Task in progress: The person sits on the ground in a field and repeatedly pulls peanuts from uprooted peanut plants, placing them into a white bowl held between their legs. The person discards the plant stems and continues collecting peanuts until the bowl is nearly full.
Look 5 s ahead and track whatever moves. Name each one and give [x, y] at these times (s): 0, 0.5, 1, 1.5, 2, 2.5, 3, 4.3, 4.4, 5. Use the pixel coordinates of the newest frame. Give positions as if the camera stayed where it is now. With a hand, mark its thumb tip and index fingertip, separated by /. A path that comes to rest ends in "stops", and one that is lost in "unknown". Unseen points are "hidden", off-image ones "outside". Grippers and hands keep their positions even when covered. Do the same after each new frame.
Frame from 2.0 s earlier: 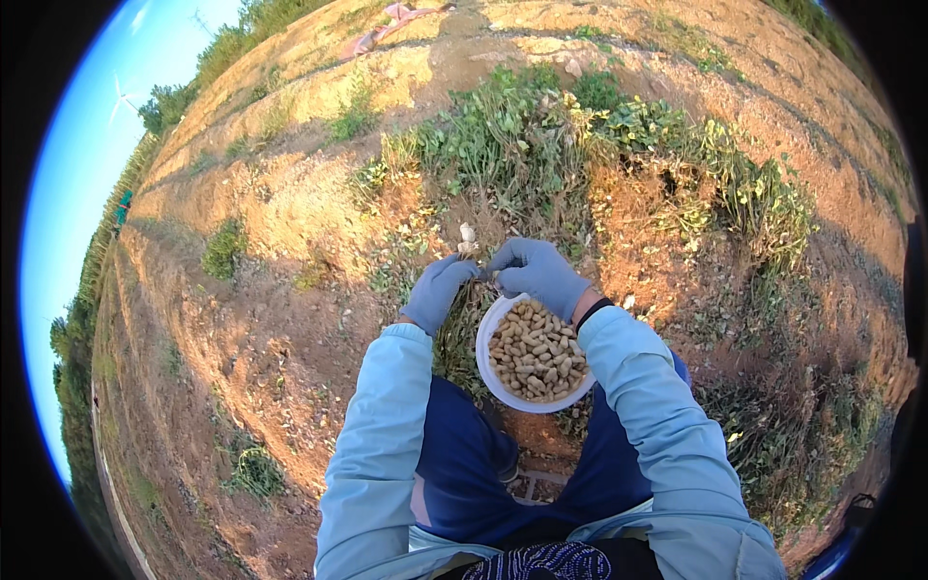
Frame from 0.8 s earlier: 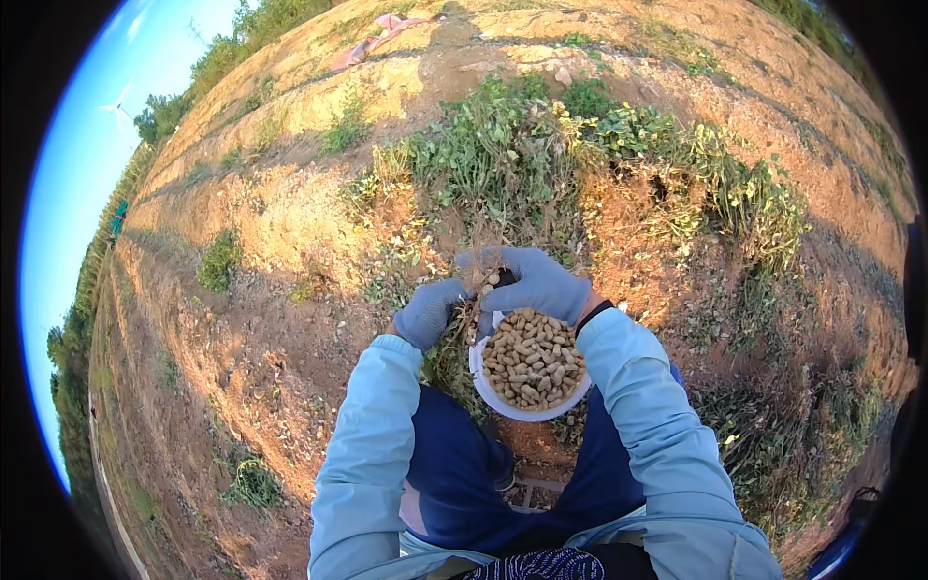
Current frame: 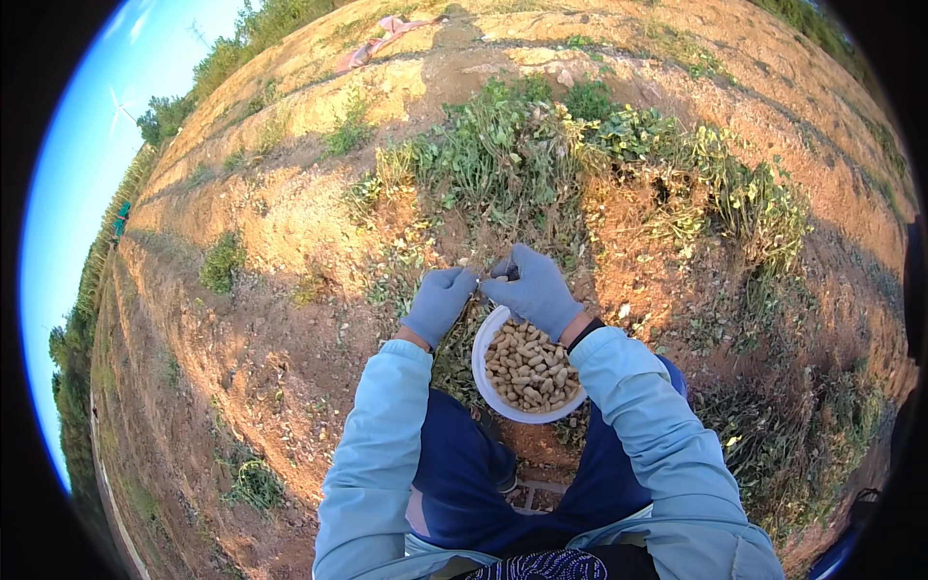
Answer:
leafy uprooted peanut plant: [460, 322] [424, 313] [448, 331] [429, 323] [361, 278] [506, 142] [735, 133] hidden hidden hidden
left hand: [473, 273]/[475, 291] [468, 278]/[454, 293] [453, 276]/[465, 293] [441, 266]/[439, 278] [452, 271]/[444, 259] [431, 274]/[424, 268] [442, 297]/[437, 297] [388, 478]/[370, 474] [388, 493]/[363, 480] [363, 509]/[354, 501]
right hand: [482, 285]/[501, 278] [514, 299]/[528, 284] [469, 284]/[458, 285] [503, 299]/[511, 284] [486, 281]/[491, 262] [552, 231]/[551, 235] [737, 193]/[744, 196] [570, 309]/[571, 302] [572, 310]/[574, 302] [564, 317]/[567, 307]

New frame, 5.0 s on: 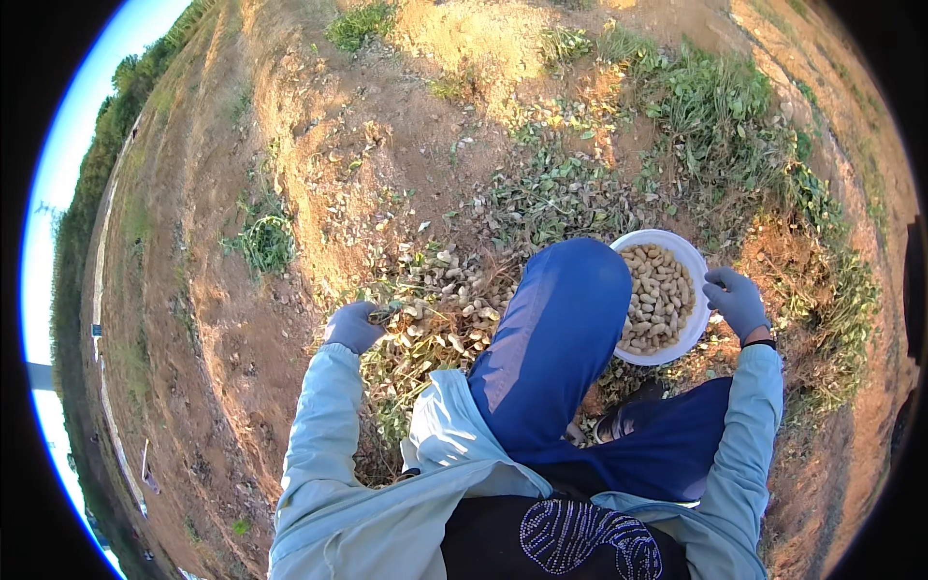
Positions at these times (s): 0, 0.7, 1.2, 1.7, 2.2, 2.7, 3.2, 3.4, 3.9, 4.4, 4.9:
uprooted peanut plant with pod cluster: [413, 345] [398, 292] [493, 178] [640, 114] [677, 108] [661, 123] [664, 124] [665, 121] [675, 114] [686, 124] [693, 131]
left hand: [382, 327]/[377, 313] [378, 262]/[385, 265] [487, 181]/[486, 156] [642, 112]/[647, 87] [656, 116]/[652, 132] [666, 125]/[672, 153] [674, 148]/[683, 155] [677, 148]/[683, 157] [688, 146]/[689, 149] [707, 166]/[707, 173] [716, 177]/[705, 167]
right hand: [708, 286]/[710, 280] [693, 277]/[696, 268] [646, 205]/[655, 178] [686, 176]/[691, 169] [731, 180]/[737, 174] [721, 189]/[723, 180] [718, 186]/[725, 175] [728, 181]/[734, 170] [714, 176]/[710, 164] [727, 179]/[725, 168] [731, 185]/[729, 179]

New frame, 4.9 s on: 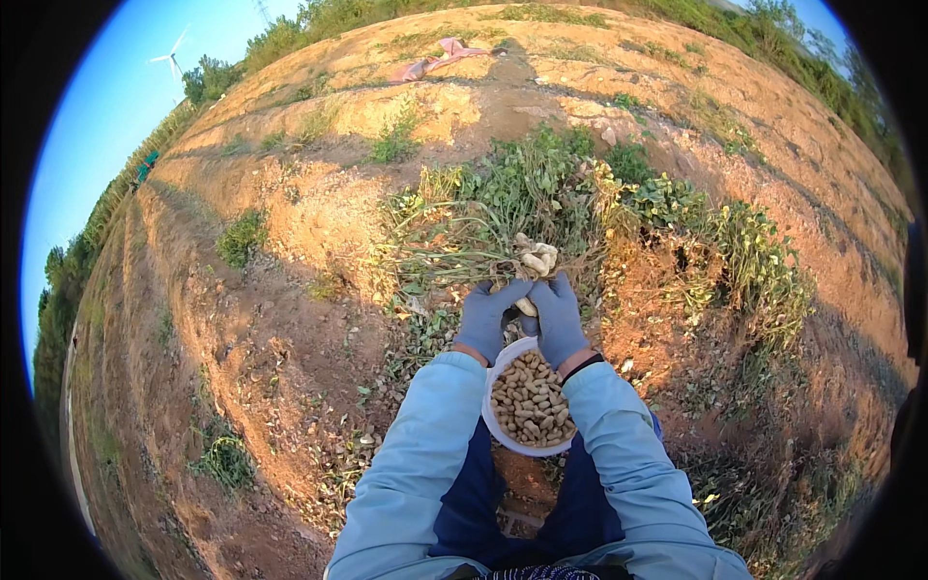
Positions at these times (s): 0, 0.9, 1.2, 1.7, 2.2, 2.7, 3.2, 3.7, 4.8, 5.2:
uprooted peanut plant with pod cluster: [481, 258] [487, 259] [492, 258] [489, 254] [496, 247] [480, 268] [483, 260] [479, 258] [501, 265] [504, 261]
left hand: [517, 282]/[511, 276] [521, 275]/[506, 275] [529, 272]/[514, 275] [539, 278]/[522, 276] [542, 282]/[527, 280] [510, 274]/[506, 279] [514, 275]/[511, 276] [499, 265]/[509, 268] [506, 281]/[517, 278] [518, 278]/[529, 292]
right hand: [531, 280]/[532, 274] [537, 277]/[538, 280] [540, 276]/[543, 280] [543, 281]/[551, 287] [547, 286]/[556, 297] [539, 317]/[549, 310] [531, 305]/[527, 323] [527, 337]/[541, 326] [528, 319]/[531, 327] [532, 297]/[532, 304]

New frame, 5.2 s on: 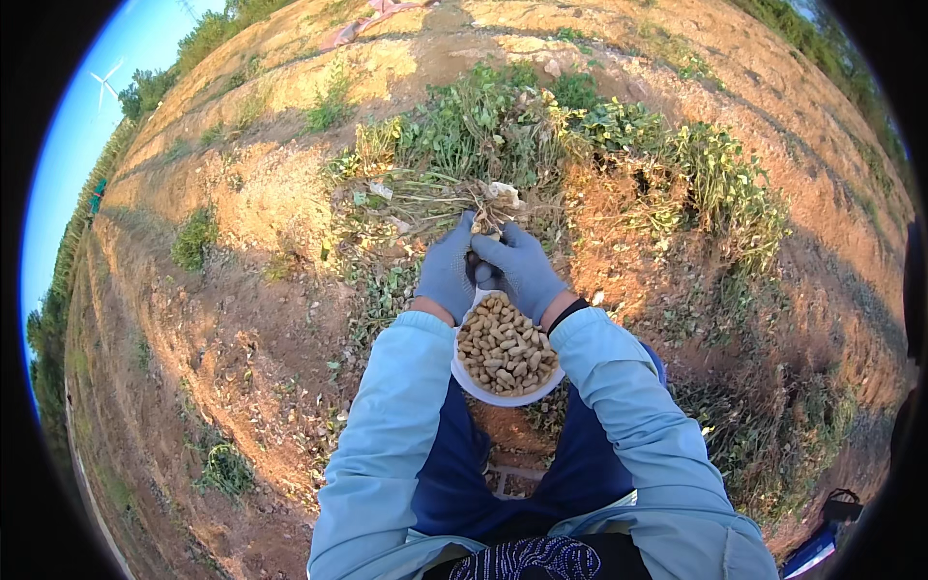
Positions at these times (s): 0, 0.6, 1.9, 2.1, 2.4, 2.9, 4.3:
uprooted peanut plant with pod cluster: [442, 203] [441, 201] [422, 177] [419, 179] [415, 188] [384, 197] [371, 206]
left hand: [461, 220]/[475, 233] [458, 217]/[477, 230] [425, 210]/[442, 239] [454, 234]/[472, 245] [431, 221]/[477, 226] [440, 213]/[444, 209] [420, 208]/[434, 212]
right hand: [476, 237]/[479, 245] [468, 246]/[475, 250] [508, 226]/[505, 224] [509, 228]/[502, 229] [507, 242]/[502, 250] [514, 215]/[520, 207] [466, 247]/[465, 249]

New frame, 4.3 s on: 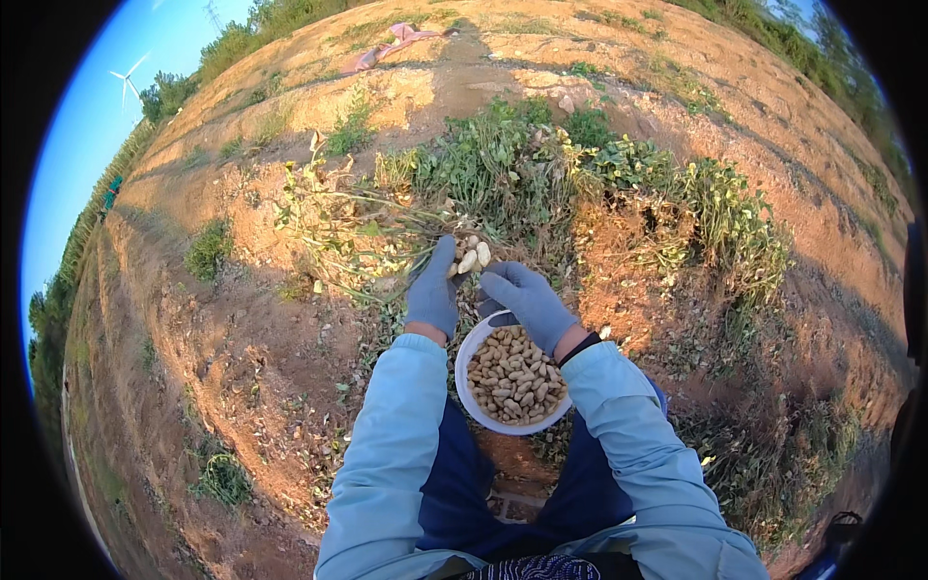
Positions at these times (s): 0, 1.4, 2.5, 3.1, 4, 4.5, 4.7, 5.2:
uprooted peanut plant with pod cluster: [394, 235] [433, 227] [443, 229] [454, 232] [446, 237] [436, 236] [441, 241] [445, 242]
left hand: [441, 240]/[453, 244] [475, 248]/[479, 255] [483, 251]/[483, 252] [491, 252]/[489, 255] [474, 250]/[478, 257] [462, 245]/[477, 248] [475, 252]/[486, 254] [485, 257]/[495, 264]
right hand: [484, 280]/[482, 281] [489, 262]/[492, 268] [507, 267]/[502, 265] [512, 281]/[514, 265] [511, 285]/[511, 278] [496, 287]/[505, 275] [491, 278]/[504, 267] [494, 282]/[494, 273]

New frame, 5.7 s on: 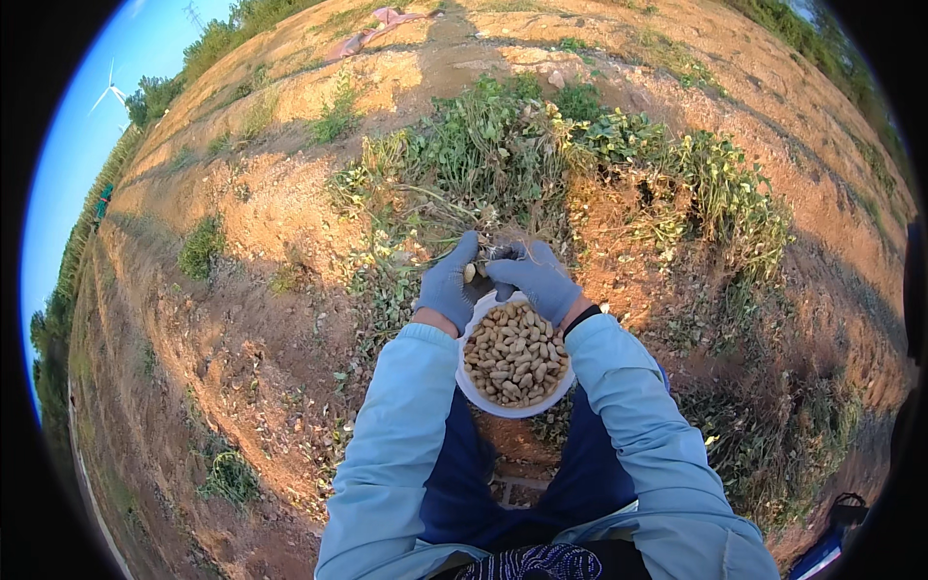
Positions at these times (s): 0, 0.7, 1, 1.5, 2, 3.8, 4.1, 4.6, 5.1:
uprooted peanut plant with pod cluster: [432, 220] [432, 220] [445, 217] [417, 211] [454, 213] [428, 169] [425, 251] stops
left hand: [463, 235]/[476, 240] [462, 235]/[473, 237] [457, 234]/[467, 238] [433, 228]/[444, 231] [454, 229]/[466, 238] [353, 489]/[355, 491] [362, 481]/[361, 484] [364, 356]/[352, 334] [451, 368]/[438, 351]
right hand: [490, 267]/[489, 267] [475, 270]/[487, 278] [478, 283]/[486, 284] [477, 301]/[498, 299] [470, 282]/[473, 285] [419, 174]/[424, 169] [456, 239]/[456, 241] [474, 266]/[475, 266] [440, 292]/[449, 280]

